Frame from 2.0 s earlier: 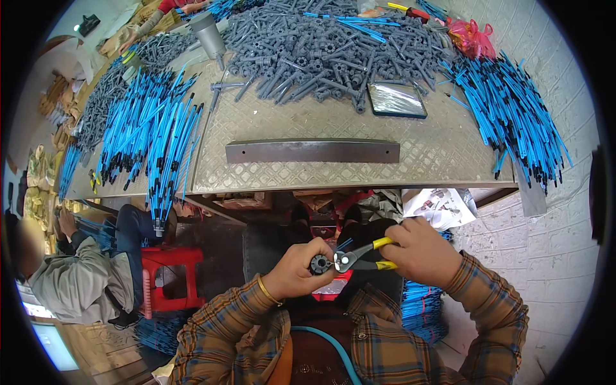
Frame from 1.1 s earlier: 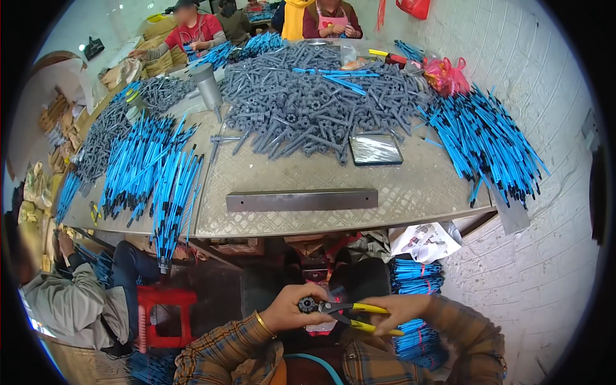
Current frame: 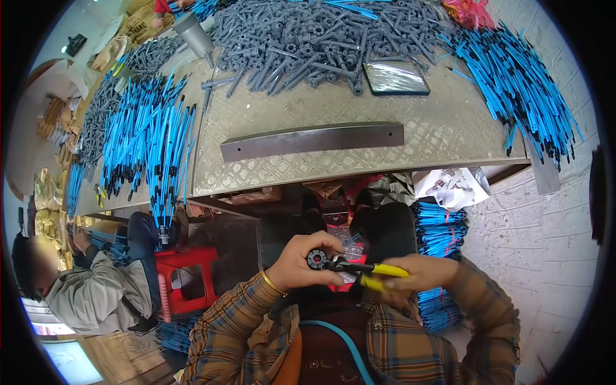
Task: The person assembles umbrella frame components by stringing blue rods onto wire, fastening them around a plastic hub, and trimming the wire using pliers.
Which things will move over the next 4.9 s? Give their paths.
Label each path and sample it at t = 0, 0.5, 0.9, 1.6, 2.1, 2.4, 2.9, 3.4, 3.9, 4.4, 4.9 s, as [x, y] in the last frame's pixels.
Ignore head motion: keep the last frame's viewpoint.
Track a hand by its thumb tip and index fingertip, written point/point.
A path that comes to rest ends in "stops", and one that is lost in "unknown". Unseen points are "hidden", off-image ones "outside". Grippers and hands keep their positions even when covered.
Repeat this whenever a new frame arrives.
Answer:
yellow-handled pliers: [367, 272] [366, 262] [365, 259] [360, 256] [366, 245] [355, 245] [324, 248] [360, 264] [363, 267] [356, 266] [353, 270]
bundle of blue umbrella ribs: [319, 262] [318, 259] [317, 261] [312, 259] [315, 258] [302, 271] [300, 269] [295, 259] [308, 261] [305, 262] [304, 258]
left hand: [341, 284]/[338, 255] [342, 281]/[340, 251] [344, 282]/[340, 250] [340, 274]/[335, 250] [343, 268]/[338, 236] [284, 248]/[303, 210] [299, 273]/[293, 224] [314, 263]/[308, 252] [323, 268]/[324, 256] [321, 276]/[321, 263] [326, 274]/[321, 260]
right hand: [384, 290]/[369, 279] [386, 283]/[378, 253] [388, 273]/[376, 256] [373, 264]/[375, 247] [384, 247]/[388, 228] [352, 265]/[357, 249] [315, 265]/[319, 254] [359, 278]/[351, 256] [370, 288]/[356, 266] [363, 286]/[353, 271] [354, 290]/[354, 277]

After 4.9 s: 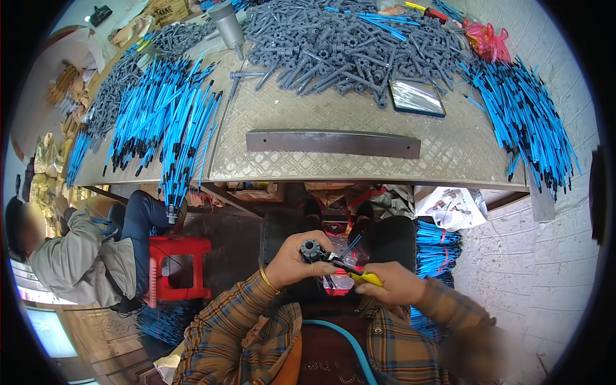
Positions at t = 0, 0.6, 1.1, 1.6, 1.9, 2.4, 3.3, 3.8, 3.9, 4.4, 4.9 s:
yellow-handled pliers: [356, 273] [368, 288] [371, 267] [377, 262] [375, 269] [376, 263] [371, 290] [367, 282] [364, 293] [379, 284] [377, 281]
bundle of blue umbrella ribs: [314, 255] [329, 261] [329, 255] [332, 249] [334, 251] [334, 248] [336, 254] [328, 257] stops
left hand: [334, 272]/[330, 258] [342, 281]/[347, 259] [344, 272]/[349, 252] [348, 267]/[352, 245] [348, 271]/[355, 248] [348, 270]/[355, 246] [343, 283]/[352, 256] [340, 286]/[351, 255] [339, 293]/[353, 261] [348, 288]/[358, 268] [346, 285]/[358, 267]
right hand: [356, 293]/[356, 280] [376, 297]/[361, 290] [386, 289]/[374, 267] [383, 278]/[379, 254] [389, 283]/[379, 263] [388, 299]/[372, 285] [381, 306]/[363, 304] [376, 299]/[365, 292] [372, 304]/[361, 307] [390, 296]/[385, 305] [388, 297]/[383, 299]

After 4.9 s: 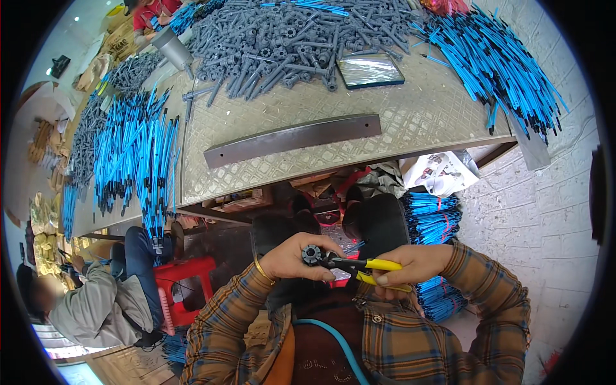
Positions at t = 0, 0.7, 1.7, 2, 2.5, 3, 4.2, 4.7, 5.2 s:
yellow-handled pliers: [364, 269] [361, 272] [360, 254] [368, 247] [435, 115] stops
bundle of blue umbrella ribs: [312, 257] [312, 256] [310, 255] [319, 252] [291, 247] [311, 252] [293, 292] [300, 289] [314, 304]
left hand: [332, 280]/[342, 259] [331, 274]/[333, 261] [329, 260]/[329, 246] [334, 258]/[333, 245] [276, 232]/[273, 223] [237, 219]/[249, 216] [289, 283]/[293, 287] [292, 275]/[297, 276] [303, 307]/[309, 301]
right hand: [379, 284]/[377, 286] [367, 287]/[368, 284] [367, 274]/[377, 260] [384, 264]/[394, 245] [416, 163]/[421, 145] [323, 262]/[310, 233] [340, 294]/[300, 247] [310, 297]/[299, 270] [321, 313]/[327, 298]

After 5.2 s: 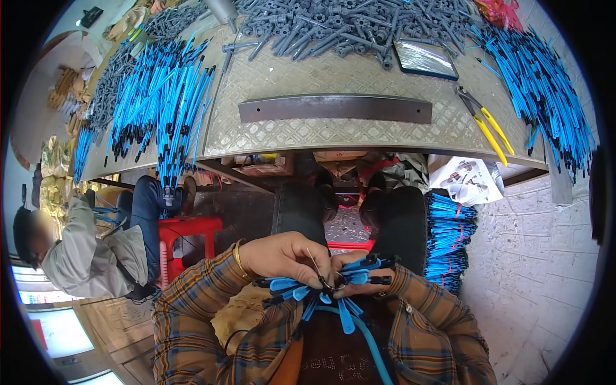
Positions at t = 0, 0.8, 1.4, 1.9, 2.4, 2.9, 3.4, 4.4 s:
bundle of blue umbrella ribs: [327, 287] [339, 281] [356, 255] [353, 259] [339, 276] [329, 281] [329, 274] [323, 283]
gray plastic hub tube: [239, 45] [239, 45] [236, 47] [238, 25] [330, 228] [331, 271] [331, 261] [323, 274]
left hand: [317, 288]/[325, 283] [328, 285]/[335, 277] [233, 45]/[229, 48] [262, 43]/[260, 36] [329, 238]/[335, 224] [320, 273]/[336, 260] [321, 264]/[333, 254] [310, 278]/[324, 268]
right hand: [332, 297]/[339, 282] [339, 288]/[338, 281] [351, 262]/[350, 259] [351, 266]/[349, 262] [342, 283]/[342, 278] [331, 288]/[325, 274] [333, 284]/[324, 268] [328, 290]/[326, 274]

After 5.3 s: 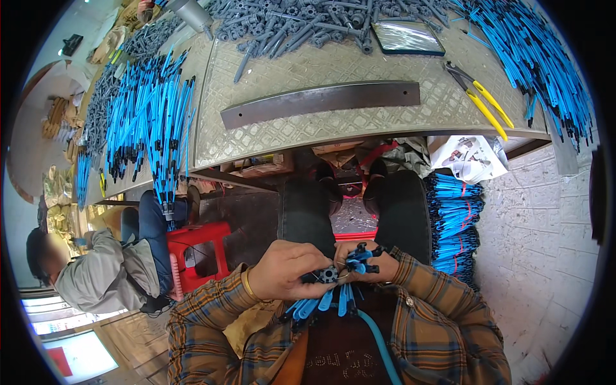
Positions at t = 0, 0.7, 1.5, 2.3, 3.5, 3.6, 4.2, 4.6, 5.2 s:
bundle of blue umbrella ribs: [332, 286] [339, 286] [342, 296] [344, 288] [288, 236] [287, 239] [302, 238] [305, 235] [300, 227]
gray plastic hub tube: [328, 276] [336, 278] [343, 289] [345, 289] [292, 237] [290, 240] [302, 241] [304, 240] [298, 229]
left hand: [329, 284]/[329, 266] [336, 287]/[336, 269] [336, 302]/[341, 278] [345, 280]/[361, 204] [294, 251]/[285, 223] [293, 255]/[288, 225] [302, 255]/[304, 226] [324, 252]/[313, 227] [314, 236]/[310, 221]
right hand: [339, 285]/[340, 269] [347, 278]/[344, 262] [347, 290]/[345, 266] [353, 292]/[336, 274] [301, 268]/[294, 224] [307, 274]/[295, 228] [317, 247]/[310, 225] [320, 242]/[315, 221] [339, 237]/[321, 215]

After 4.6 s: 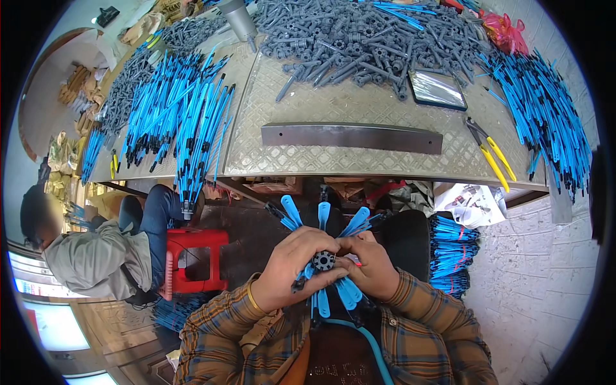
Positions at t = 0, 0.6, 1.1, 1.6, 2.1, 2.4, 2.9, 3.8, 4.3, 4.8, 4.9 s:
yellow-handled pliers: [489, 149] [489, 149] [489, 149] [489, 149] [488, 147] [494, 156] [386, 231] [379, 224] [378, 240] [369, 294] [365, 281]
bundle of blue umbrella ribs: [324, 256] [322, 248] [332, 253] [330, 251] [320, 233] [323, 242] [322, 237] [320, 236] [317, 243] [316, 263] [310, 256]
gray plastic hub tube: [323, 261] [320, 250] [330, 256] [329, 254] [317, 241] [322, 251] [319, 248] [316, 246] [314, 252] [315, 268] [308, 260]
left hand: [343, 274]/[337, 250] [334, 258]/[333, 244] [343, 264]/[340, 231] [342, 264]/[338, 245] [335, 247]/[327, 239] [349, 262]/[351, 247] [349, 268]/[355, 235] [346, 268]/[351, 237] [343, 281]/[352, 235] [331, 299]/[352, 258] [329, 295]/[346, 257]
right hand: [335, 264]/[333, 245] [355, 262]/[344, 240] [363, 266]/[341, 242] [347, 260]/[346, 251] [491, 163]/[498, 156] [492, 184]/[489, 183] [407, 224]/[398, 210] [401, 214]/[388, 196] [397, 238]/[392, 224] [395, 307]/[370, 307] [393, 309]/[370, 285]

